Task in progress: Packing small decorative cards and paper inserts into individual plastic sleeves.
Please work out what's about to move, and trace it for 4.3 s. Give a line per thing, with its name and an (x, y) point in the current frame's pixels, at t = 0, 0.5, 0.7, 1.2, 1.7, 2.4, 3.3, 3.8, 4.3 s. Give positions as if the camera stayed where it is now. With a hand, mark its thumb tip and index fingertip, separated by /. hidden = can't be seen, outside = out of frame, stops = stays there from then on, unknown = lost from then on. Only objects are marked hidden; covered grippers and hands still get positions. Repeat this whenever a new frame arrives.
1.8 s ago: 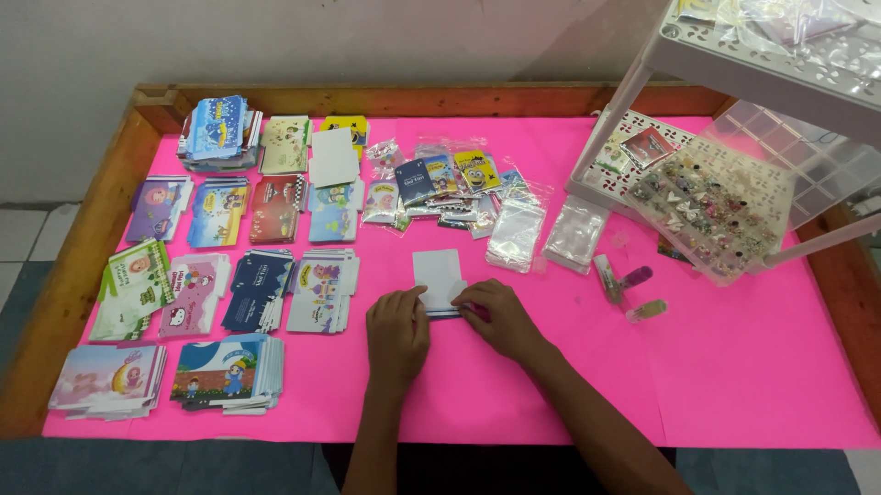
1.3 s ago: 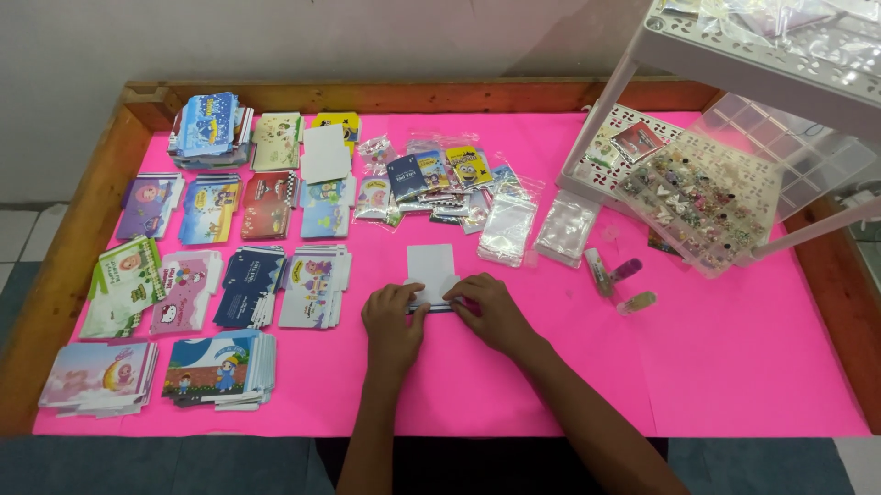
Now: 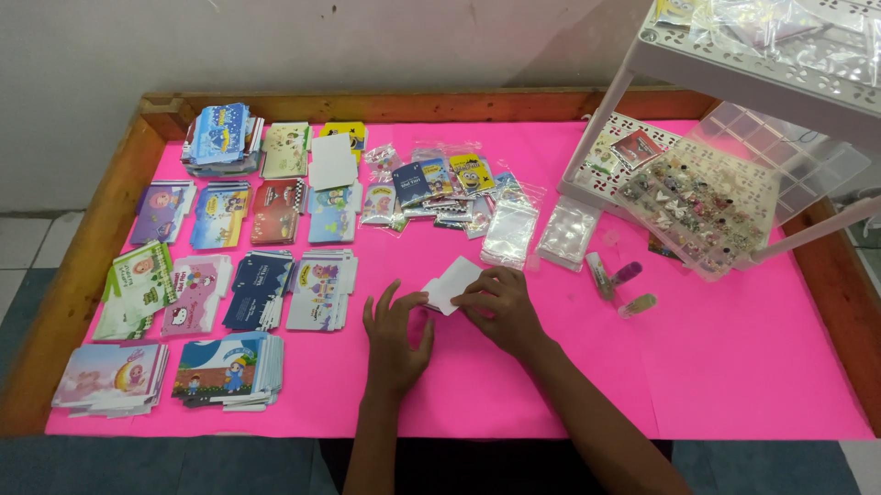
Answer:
right hand: (460, 303)/(456, 302) (454, 315)/(453, 310) (451, 316)/(453, 312) (452, 321)/(451, 314) (450, 316)/(452, 311) stops

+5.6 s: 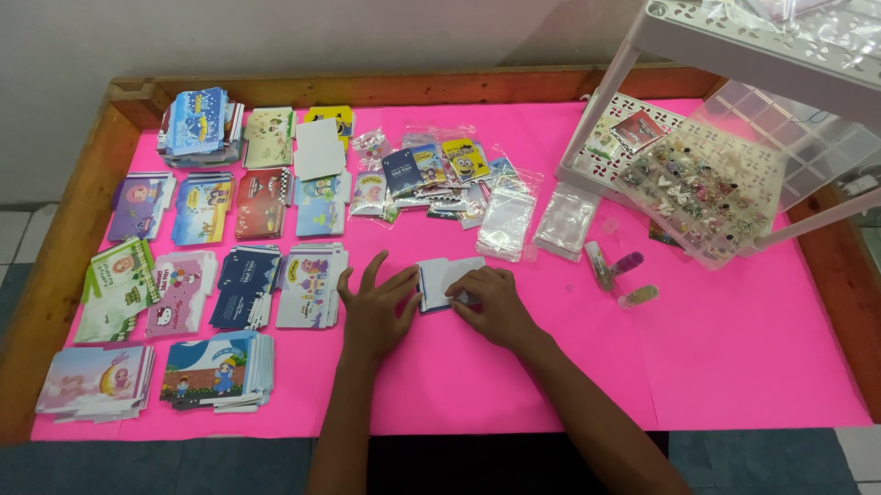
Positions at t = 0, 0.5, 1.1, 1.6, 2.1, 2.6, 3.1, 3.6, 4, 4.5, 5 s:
left hand: (420, 293)/(419, 278) (425, 303)/(417, 278) (441, 321)/(417, 299) (446, 321)/(426, 305) (448, 319)/(433, 303) (449, 323)/(438, 303) (448, 323)/(440, 307) (442, 320)/(438, 307) (434, 318)/(435, 312) (432, 317)/(435, 306) (426, 309)/(431, 295)
right hand: (452, 306)/(452, 299) (454, 306)/(453, 299) (468, 291)/(475, 275) (472, 287)/(477, 264) (461, 295)/(469, 272) (469, 282)/(472, 256) (465, 283)/(479, 256) (453, 323)/(450, 290) (451, 322)/(448, 298) (450, 318)/(445, 296) (458, 325)/(447, 294)

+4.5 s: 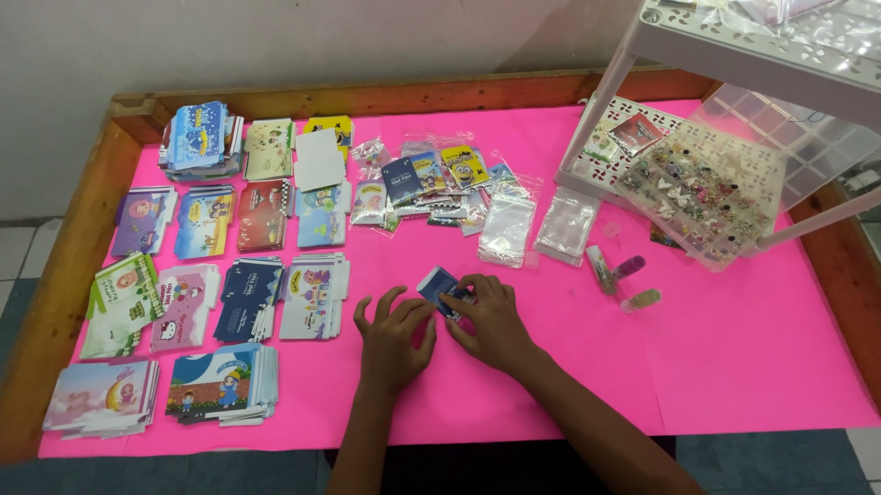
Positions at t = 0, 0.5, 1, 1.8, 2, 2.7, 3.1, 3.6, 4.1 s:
left hand: (430, 321)/(433, 310) (424, 313)/(428, 299) (424, 314)/(428, 300) (439, 304)/(424, 295) (441, 304)/(423, 295) (434, 299)/(443, 288) (449, 302)/(454, 281) (423, 297)/(449, 274) (424, 298)/(448, 276)
right hand: (448, 322)/(443, 300) (456, 329)/(445, 298) (454, 324)/(451, 308) (453, 327)/(447, 311) (459, 326)/(453, 306) (454, 354)/(446, 319) stops

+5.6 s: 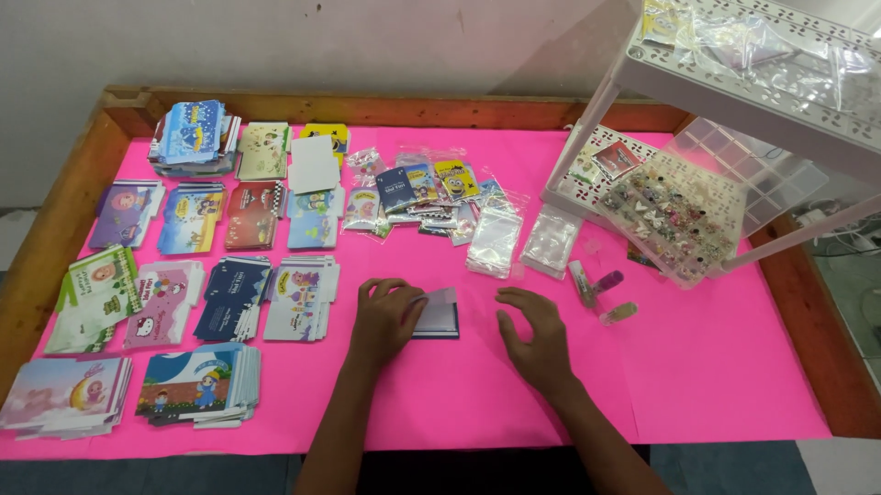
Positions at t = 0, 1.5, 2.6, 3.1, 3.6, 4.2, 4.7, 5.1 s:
yellow-green glue tube with white end: (619, 313) (459, 284) (454, 291) (476, 280) (460, 292) stops
left hand: (424, 303)/(423, 295) (412, 294)/(405, 290) (412, 292)/(406, 289) (416, 298)/(414, 293) stops
right hand: (503, 311)/(500, 299) (455, 290)/(458, 289) (445, 300)/(453, 282) (468, 290)/(474, 277) (454, 304)/(459, 290) (453, 304)/(456, 287) stops

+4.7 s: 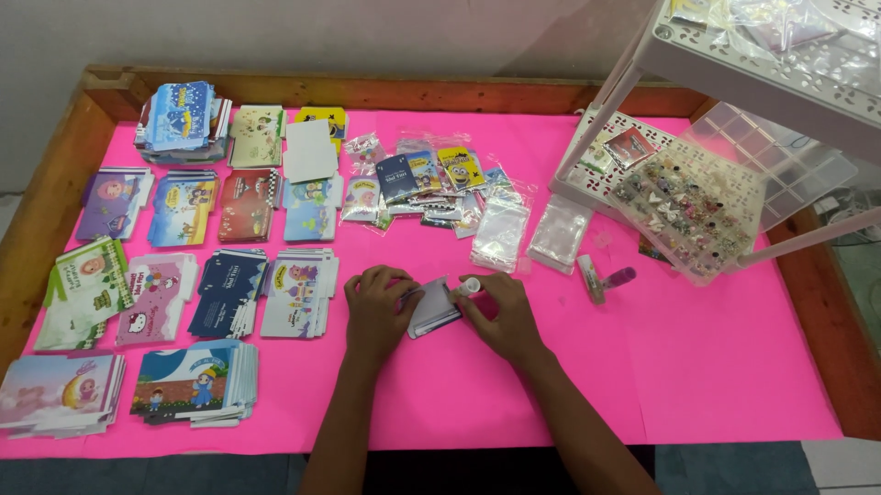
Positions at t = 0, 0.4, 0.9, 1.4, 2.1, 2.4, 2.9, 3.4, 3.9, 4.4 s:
yellow-green glue tube with white end: (465, 289) (464, 288) (467, 289) (477, 292) (650, 318) (635, 315) (627, 310) stops
left hand: (422, 293)/(418, 289) (423, 294)/(419, 290) (423, 294)/(419, 290) (422, 294)/(419, 290) (432, 298)/(423, 288) (440, 309)/(436, 301) (439, 324)/(434, 311) (433, 325)/(431, 306) (428, 327)/(421, 306) (419, 324)/(412, 303)
right hand: (457, 299)/(462, 283) (457, 297)/(459, 281) (460, 300)/(463, 281) (473, 298)/(479, 288) (624, 327)/(647, 316) (612, 321)/(637, 310) (618, 335)/(650, 305) (480, 359)/(484, 316) (430, 354)/(439, 303) (430, 357)/(431, 311)

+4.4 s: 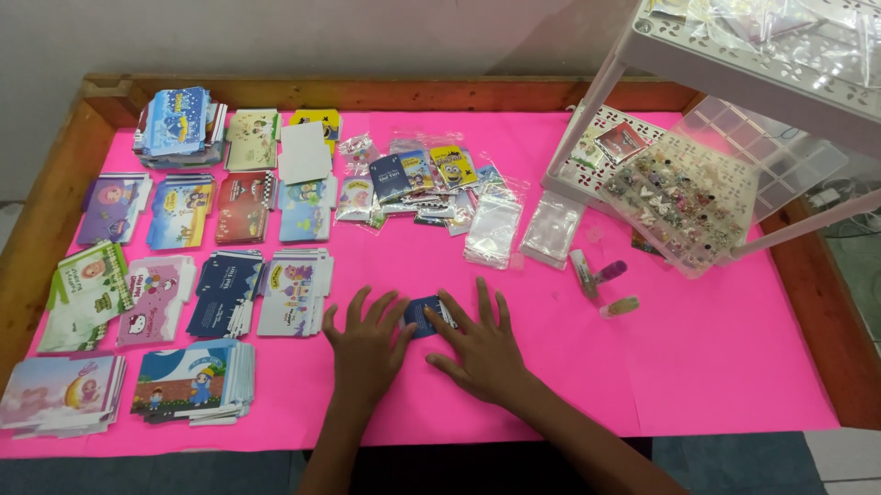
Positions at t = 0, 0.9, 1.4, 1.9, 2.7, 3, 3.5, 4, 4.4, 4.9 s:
small navy paper envelope with white inside: (428, 316) (432, 325) (429, 288) (408, 294) (416, 298) stops
left hand: (415, 326)/(408, 305) (420, 340)/(423, 312) (422, 328)/(418, 304) (408, 296)/(422, 316) (422, 301)/(425, 316) stops
right hand: (426, 358)/(427, 312) (447, 319)/(444, 305) (448, 298)/(447, 291) (427, 307)/(428, 291) (463, 278)/(463, 262) (481, 261)/(481, 255) (478, 259)/(479, 257) (483, 254)/(485, 251) (485, 255)/(488, 255) (499, 238)/(496, 236)

